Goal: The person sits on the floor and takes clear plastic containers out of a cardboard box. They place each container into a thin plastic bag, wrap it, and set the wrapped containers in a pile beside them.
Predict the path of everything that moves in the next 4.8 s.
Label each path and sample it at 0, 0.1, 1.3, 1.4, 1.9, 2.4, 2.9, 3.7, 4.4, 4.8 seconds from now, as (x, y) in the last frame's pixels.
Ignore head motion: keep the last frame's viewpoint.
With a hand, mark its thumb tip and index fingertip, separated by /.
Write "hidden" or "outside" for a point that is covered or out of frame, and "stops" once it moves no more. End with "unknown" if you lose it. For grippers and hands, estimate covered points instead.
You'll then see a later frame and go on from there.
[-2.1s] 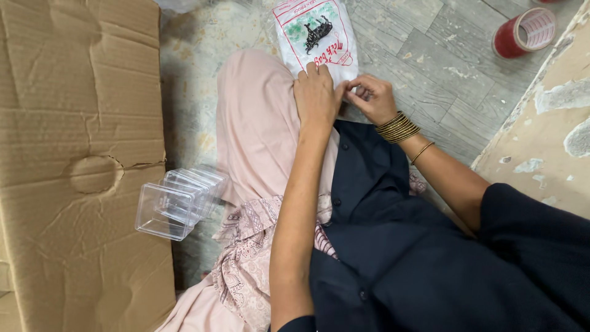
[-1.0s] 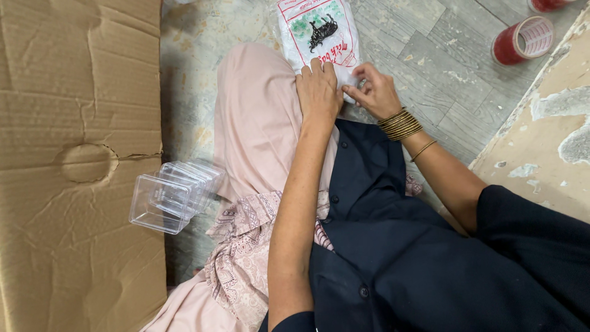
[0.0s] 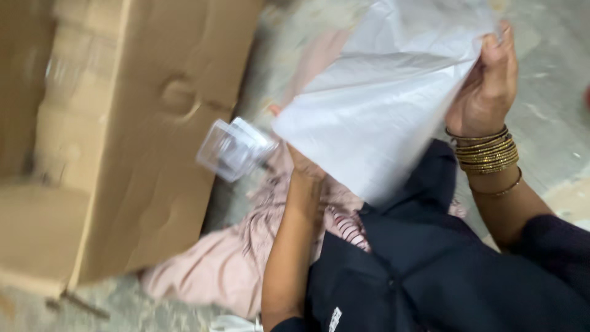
bunch of thin plastic bags: (383, 106) (362, 121) (343, 128) (333, 140) (251, 154) (184, 242) (188, 250) (203, 226) (228, 223) (251, 251)
left hand: (297, 121)/(343, 86) (240, 153)/(305, 104) (352, 141)/(339, 85) (345, 119)/(337, 105) (229, 153)/(227, 164) (148, 255)/(150, 265) (178, 262)/(178, 255) (169, 237)/(172, 231) (172, 259)/(181, 259) (229, 256)/(226, 245)
right hand: (494, 39)/(485, 26) (436, 58)/(428, 51) (379, 110)/(374, 103) (366, 101)/(359, 96) (289, 140)/(273, 128) (225, 215)/(220, 220) (218, 246)/(202, 241) (253, 210)/(239, 204) (263, 183)/(257, 186) (254, 237)/(253, 231)

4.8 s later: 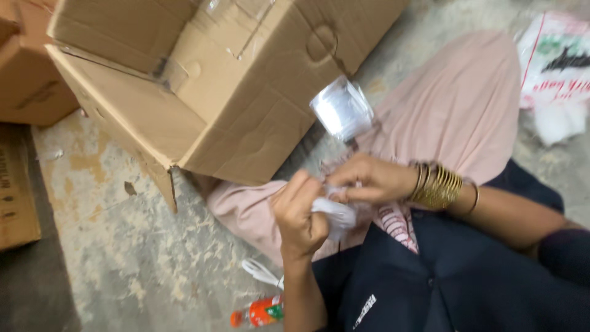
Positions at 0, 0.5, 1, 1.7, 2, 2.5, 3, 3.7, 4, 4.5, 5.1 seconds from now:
bunch of thin plastic bags: (334, 212) (350, 227) (311, 223) (298, 237) (273, 254) (293, 248) (302, 206) (321, 204) (316, 207) (303, 172) (322, 176)
left hand: (318, 206)/(320, 195) (313, 210)/(305, 215) (273, 232)/(285, 214) (222, 248)/(239, 227) (236, 262)/(254, 238) (225, 284)/(246, 251) (246, 211)/(253, 206) (284, 180)/(281, 170) (304, 204)/(286, 179) (295, 173)/(287, 163) (307, 157)/(311, 156)
right hand: (336, 202)/(335, 197) (343, 217)/(343, 205) (333, 218)/(332, 209) (336, 226)/(345, 218) (338, 204)/(334, 191) (335, 226)/(341, 223) (338, 190)/(331, 198) (326, 198)/(318, 196) (351, 193)/(342, 190) (324, 182)/(324, 109) (324, 182)/(326, 164)

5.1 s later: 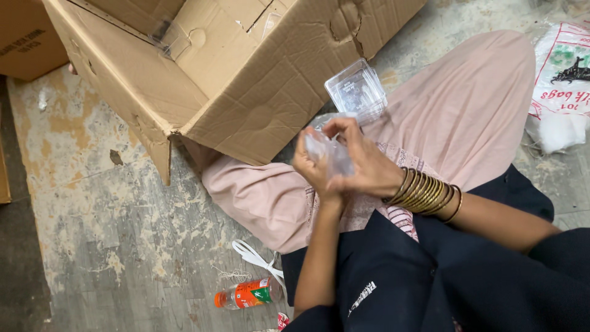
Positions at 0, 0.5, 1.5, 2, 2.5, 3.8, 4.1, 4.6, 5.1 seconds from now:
bunch of thin plastic bags: (328, 155) (336, 156) (350, 164) (354, 163) (348, 171) (338, 166) (349, 161) (364, 151) (362, 148)
thin clear plastic bag: hidden hidden hidden hidden (374, 147) (364, 148) (351, 188) (380, 115) (378, 114)
left hand: (314, 134)/(318, 134) (320, 136)/(328, 147) (336, 128)/(333, 134) (337, 134)/(336, 142) (348, 140)/(348, 146) (334, 153)/(329, 130) (355, 145)/(361, 145) (354, 112)/(346, 93) (363, 103)/(349, 80)
right hand: (331, 160)/(334, 142) (334, 151)/(340, 146) (353, 130)/(353, 132) (357, 130)/(355, 128) (398, 104)/(389, 109) (405, 127)/(391, 132) (385, 155)/(374, 149) (402, 112)/(399, 94) (392, 115)/(390, 102)

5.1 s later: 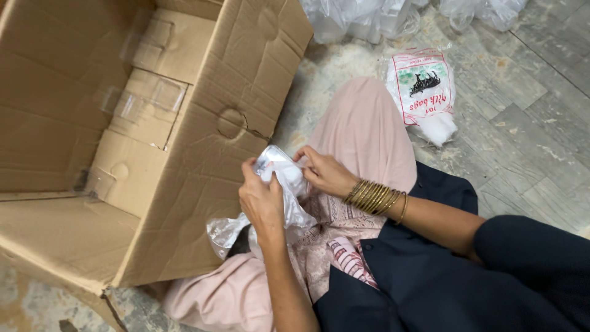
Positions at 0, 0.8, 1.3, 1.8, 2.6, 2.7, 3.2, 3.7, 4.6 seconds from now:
bunch of thin plastic bags: (291, 210) (275, 223) (290, 216) (292, 206) (296, 218) (297, 215) (288, 227) (295, 216) (296, 200)
clear plastic container: (276, 166) (296, 208) (346, 29) (351, 42) (358, 64) stops
thin clear plastic bag: (286, 180) (298, 222) (350, 27) (353, 41) (359, 66) stops
thin clear plastic bag: hidden hidden hidden hidden hidden hidden (285, 219) (286, 239) (287, 185)
left hand: (273, 173)/(252, 160) (274, 195)/(275, 203) (268, 207)/(261, 181) (273, 193)/(261, 173) (270, 187)/(270, 188) (273, 186)/(272, 192) (261, 200)/(281, 187) (280, 186)/(279, 184) (281, 168)/(261, 152)
right hand: (304, 170)/(298, 160) (306, 189)/(289, 187) (384, 4)/(378, 16) (359, 14)/(364, 16) (281, 186)/(281, 176) (282, 180)/(283, 180) (301, 150)/(300, 159) (291, 184)/(292, 178) (308, 163)/(301, 154)

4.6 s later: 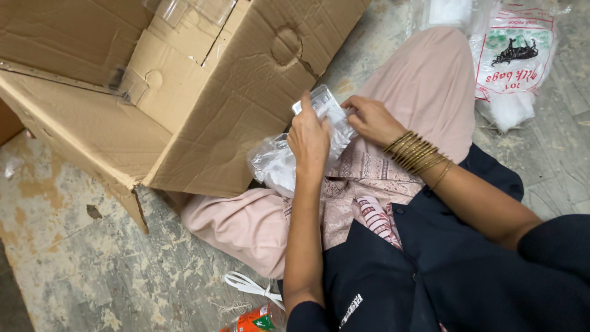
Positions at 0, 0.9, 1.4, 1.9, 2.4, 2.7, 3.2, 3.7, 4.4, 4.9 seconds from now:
bunch of thin plastic bags: (330, 152) (313, 174) (316, 158) (319, 136) (316, 149) (326, 140) (325, 148) (326, 148) (327, 150) (318, 167)
clear plastic container: (320, 108) (313, 132) (403, 51) (418, 37) (440, 17) stops
thin clear plastic bag: (327, 134) (300, 137) (406, 50) (421, 36) (440, 19) stops
left hand: (323, 115)/(306, 92) (311, 120)/(312, 108) (322, 129)/(322, 118) (296, 113)/(313, 98) (308, 118)/(308, 124) (320, 123)/(313, 113) (314, 120)/(313, 118) (306, 116)/(307, 128) (312, 121)/(313, 130) (306, 129)/(312, 137)
right hand: (350, 116)/(345, 105) (333, 117)/(324, 102) (437, 7)/(435, 17) (416, 8)/outside (320, 129)/(324, 124) (330, 101)/(328, 104) (325, 119)/(328, 125) (326, 120)/(324, 119) (328, 117)/(329, 118) (344, 113)/(343, 122)

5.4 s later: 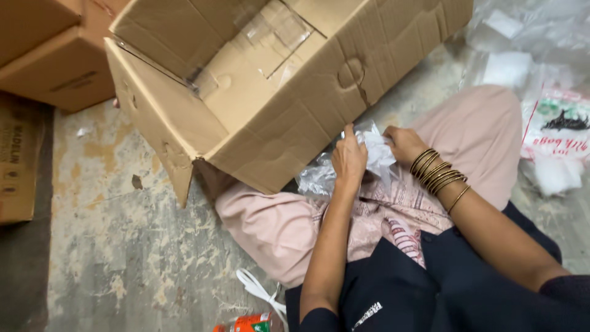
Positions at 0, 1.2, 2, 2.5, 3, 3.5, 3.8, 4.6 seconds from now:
bunch of thin plastic bags: (373, 164) (359, 188) (354, 180) (354, 176) (354, 185) (343, 200) (358, 186) (341, 201)
clear plastic container: (371, 143) (372, 160) (449, 113) (508, 76) stops
thin clear plastic bag: (373, 148) (369, 165) (446, 117) (509, 78) stops
thin clear plastic bag: hidden hidden hidden hidden hidden (360, 181) (363, 159) (343, 177)
left hand: (361, 140)/(349, 123) (349, 141)/(350, 143) (351, 161)/(353, 137) (350, 146)/(347, 141) (352, 143)/(350, 141) (363, 155)/(363, 153) (357, 151)/(346, 139) (354, 165)/(356, 157)
right hand: (382, 140)/(384, 136) (376, 151)/(371, 146) unknown

